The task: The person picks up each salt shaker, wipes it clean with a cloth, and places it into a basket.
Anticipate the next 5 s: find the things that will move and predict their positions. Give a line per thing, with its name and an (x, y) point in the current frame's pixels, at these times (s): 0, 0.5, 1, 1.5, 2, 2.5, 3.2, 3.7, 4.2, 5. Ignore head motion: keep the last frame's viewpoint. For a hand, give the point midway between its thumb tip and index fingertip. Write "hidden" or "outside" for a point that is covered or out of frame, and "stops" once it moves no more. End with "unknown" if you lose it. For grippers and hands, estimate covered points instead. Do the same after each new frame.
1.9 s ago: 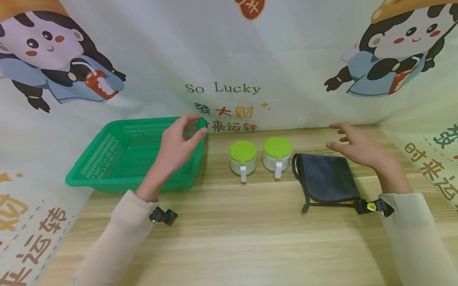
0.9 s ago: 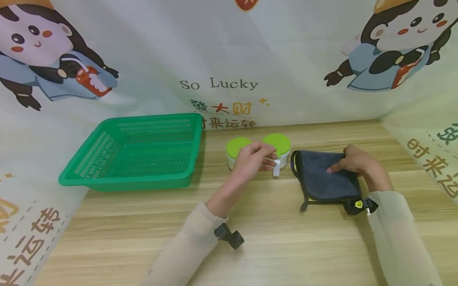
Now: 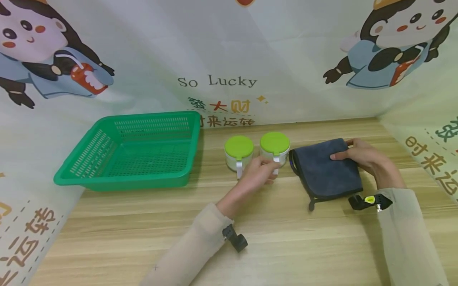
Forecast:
salt shaker with green lid: (275, 149) (275, 149) (274, 150) (277, 151) (272, 136) (248, 126) (238, 119) (243, 119) stops
dark gray folded cloth: (327, 169) (334, 158) (337, 147) (339, 143) (339, 144) (320, 143) (281, 162) (268, 169) (273, 179) (271, 176)
left hand: (271, 163) (270, 165) (270, 162) (268, 160) (260, 148) (236, 140) (228, 136) (231, 137) stops
right hand: (323, 149) (325, 133) (329, 120) (334, 115) (333, 111) (310, 109) (262, 128) (246, 137) (242, 148) (242, 146)

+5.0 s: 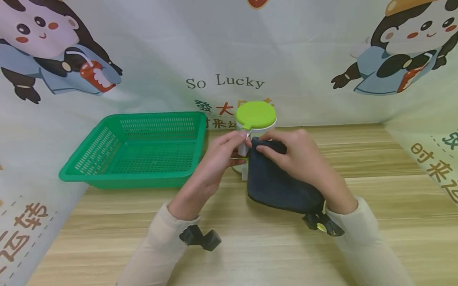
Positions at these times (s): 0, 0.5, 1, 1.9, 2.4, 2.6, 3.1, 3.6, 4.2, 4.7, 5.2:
dark gray folded cloth: (281, 178) (284, 181) (286, 185) (285, 181) (289, 181) (285, 173) (288, 175) (291, 179) stops
right hand: (251, 147) (250, 151) (250, 156) (253, 151) (255, 151) (258, 143) (258, 144) stops

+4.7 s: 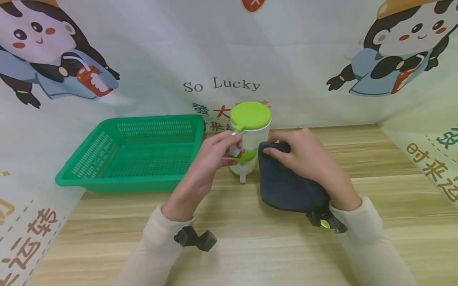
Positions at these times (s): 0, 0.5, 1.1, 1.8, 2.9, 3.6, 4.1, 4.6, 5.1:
dark gray folded cloth: (290, 179) (290, 180) (287, 172) (283, 166) (281, 159) (278, 158) (282, 156) (282, 158) (287, 158)
right hand: (257, 147) (258, 146) (264, 136) (270, 128) (269, 127) (264, 128) (270, 125) (268, 127) (272, 126)

